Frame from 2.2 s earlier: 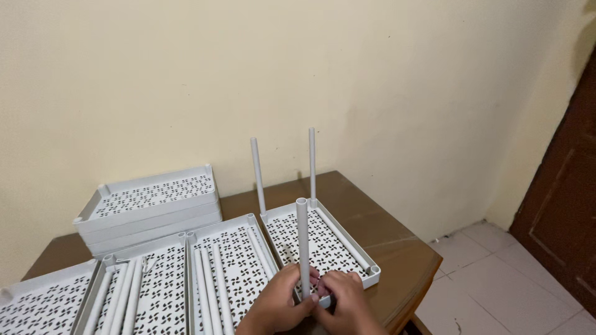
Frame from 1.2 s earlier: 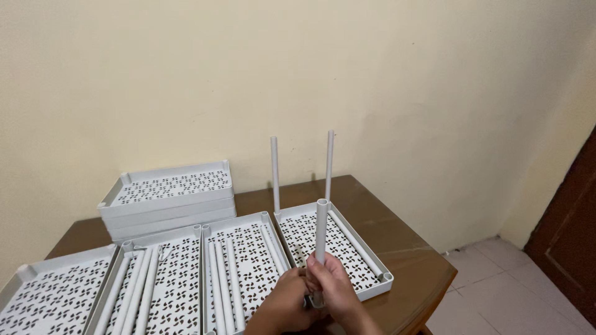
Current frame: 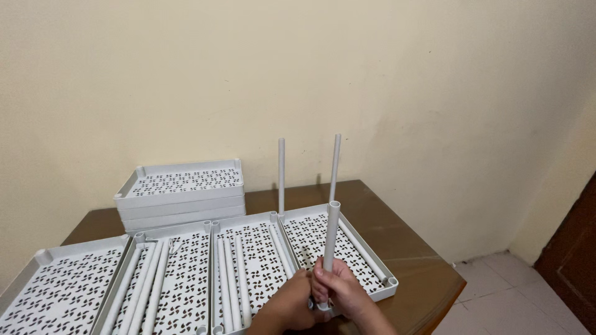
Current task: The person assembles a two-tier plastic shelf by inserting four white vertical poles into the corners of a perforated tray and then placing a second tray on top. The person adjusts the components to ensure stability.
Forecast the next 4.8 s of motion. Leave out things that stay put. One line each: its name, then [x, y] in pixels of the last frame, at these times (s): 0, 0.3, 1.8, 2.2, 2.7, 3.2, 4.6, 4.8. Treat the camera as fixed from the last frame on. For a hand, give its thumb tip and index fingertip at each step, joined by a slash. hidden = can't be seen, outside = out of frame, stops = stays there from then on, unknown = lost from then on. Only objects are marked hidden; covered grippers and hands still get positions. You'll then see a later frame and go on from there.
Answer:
left hand: [326, 320]/[321, 294] [333, 321]/[331, 281] [325, 310]/[320, 281] [326, 313]/[323, 274] [330, 321]/[328, 283] [327, 323]/[319, 300] [324, 318]/[322, 288] [324, 322]/[322, 292]
right hand: [317, 267]/[322, 277] [315, 267]/[320, 278] [308, 281]/[315, 286] [311, 272]/[313, 278] [308, 265]/[316, 281] [308, 264]/[318, 282] [311, 271]/[315, 284] [312, 272]/[316, 285]

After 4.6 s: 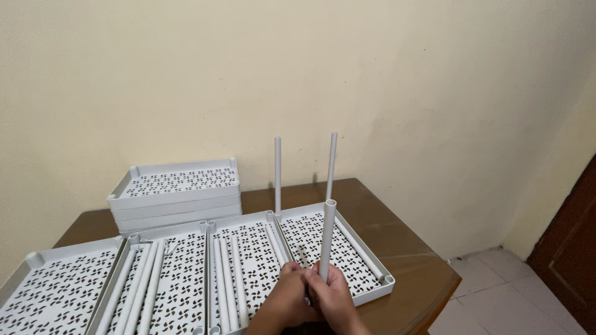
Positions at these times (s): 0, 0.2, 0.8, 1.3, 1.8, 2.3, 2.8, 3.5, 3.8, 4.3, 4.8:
white perforated tray: [333, 251] [333, 252] [332, 252] [332, 251] [334, 251] [329, 252] [327, 245] [332, 242] [333, 243] [333, 242] [340, 238]
white plastic pole: [326, 250] [325, 252] [322, 252] [324, 251] [326, 251] [322, 227] stops
white plastic pole: [358, 247] [358, 247] [358, 247] [358, 247] [358, 247] [358, 247] [358, 247] [358, 247] [358, 247] [383, 236] [378, 240]
left hand: [322, 317]/[320, 287] [323, 321]/[320, 291] [326, 324]/[323, 291] [324, 323]/[321, 297] [328, 323]/[325, 294] [329, 319]/[320, 290] [315, 295]/[303, 268] [310, 283]/[296, 285] [327, 293]/[315, 291] [334, 301]/[334, 285] [335, 299]/[336, 285]
right hand: [308, 271]/[313, 283] [310, 271]/[314, 284] [301, 270]/[316, 288] [310, 274]/[315, 281] [308, 272]/[318, 285] [350, 267]/[350, 259] [358, 264]/[360, 264] [355, 268]/[360, 269] [353, 269]/[360, 266] [357, 269]/[363, 263] [355, 268]/[359, 268]

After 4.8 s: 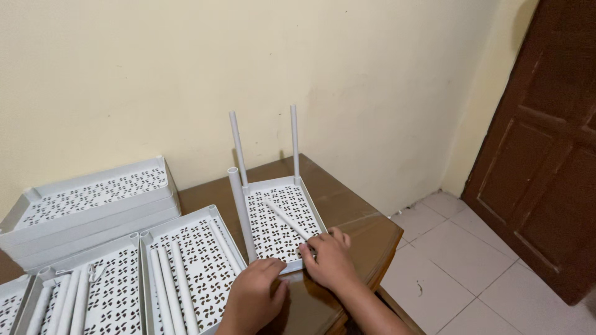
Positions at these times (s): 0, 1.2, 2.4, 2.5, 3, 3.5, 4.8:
white plastic pole: [292, 224] [300, 197] [325, 188] [319, 189] [328, 187] [341, 171] [330, 167]
left hand: [285, 283]/[283, 268] [296, 284]/[297, 268] [305, 274]/[299, 249] [305, 274]/[298, 249] [305, 268]/[299, 245] [327, 190]/[316, 175] [335, 206]/[330, 222]
right hand: [303, 247]/[308, 245] [331, 229]/[335, 229] [323, 235]/[324, 222] [324, 236]/[323, 223] [322, 239]/[319, 227] [321, 242]/[319, 229] [326, 259]/[319, 239]

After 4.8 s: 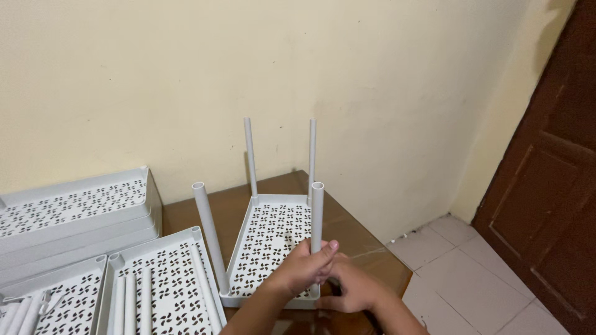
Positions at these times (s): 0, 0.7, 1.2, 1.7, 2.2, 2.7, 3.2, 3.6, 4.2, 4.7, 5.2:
white perforated tray: [277, 246] [282, 246] [300, 251] [309, 265] [308, 267] [305, 270] [300, 271] [299, 274] [303, 274] stops
white plastic pole: [317, 237] [294, 241] [259, 249] [233, 263] [227, 266] [230, 258] [231, 268] [227, 263] [228, 260] [229, 265] [233, 262]
left hand: [334, 242]/[327, 260] [308, 242]/[311, 268] [274, 249]/[274, 272] [247, 252]/[253, 281] [255, 268]/[249, 277] [247, 248]/[250, 283] [244, 288]/[256, 286] [241, 284]/[248, 296] [244, 279]/[250, 286] [249, 328]/[237, 314] [257, 334]/[241, 308]
right hand: [321, 303]/[314, 277] [293, 317]/[291, 296] [276, 321]/[276, 310] [260, 323]/[258, 316] [250, 328]/[259, 322] outside/[254, 331] outside/[254, 329] outside/[250, 330] [249, 332]/[256, 326] [245, 300]/[247, 273] [218, 271]/[223, 280]

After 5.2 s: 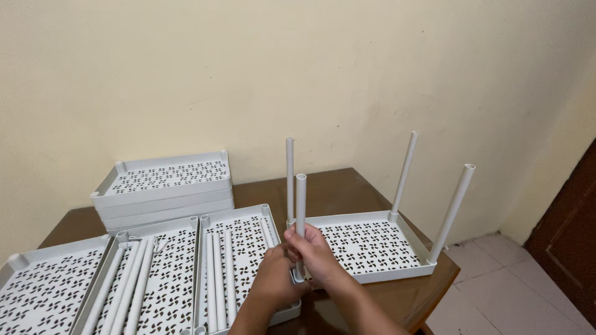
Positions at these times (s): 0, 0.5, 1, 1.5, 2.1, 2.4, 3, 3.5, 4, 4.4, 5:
white perforated tray: [359, 248] [351, 243] [350, 244] [349, 243] [350, 243] [350, 243] [348, 242] stops
left hand: [313, 288]/[301, 265] [315, 285]/[298, 257] [307, 285]/[298, 246] [305, 283]/[305, 250] [298, 259]/[298, 236] [296, 261]/[298, 235] [307, 217]/[306, 215] [313, 205]/[311, 233] [321, 215]/[311, 230] [316, 216]/[309, 235] [311, 203]/[309, 232]
right hand: [288, 231]/[290, 239] [285, 224]/[295, 240] [285, 242]/[289, 255] [285, 247]/[287, 258] [288, 246]/[285, 255] [288, 248]/[284, 254] [298, 275]/[287, 263] [290, 278]/[284, 253] [287, 277]/[282, 258] [290, 277]/[281, 264] [285, 273]/[282, 254]

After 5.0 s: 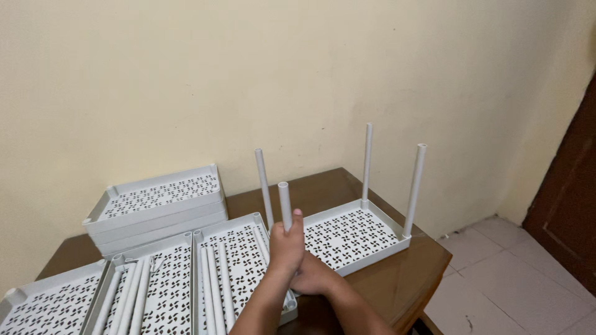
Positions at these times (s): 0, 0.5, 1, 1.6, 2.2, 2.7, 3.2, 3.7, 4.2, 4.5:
left hand: [298, 210]/[299, 238] [300, 237]/[302, 238] [301, 218]/[297, 241] [304, 225]/[300, 241] [299, 214]/[294, 242] [299, 215]/[302, 245] [299, 249]/[286, 246] [285, 275]/[289, 277] [290, 280]/[287, 272] [291, 282]/[290, 276]
right hand: [280, 281]/[276, 263] [286, 283]/[281, 271] [282, 279]/[277, 266] [281, 283]/[279, 267] [282, 279]/[277, 265] [279, 281]/[279, 264] [281, 263]/[279, 261] [286, 250]/[286, 258] [297, 246]/[285, 255] [296, 244]/[289, 259]

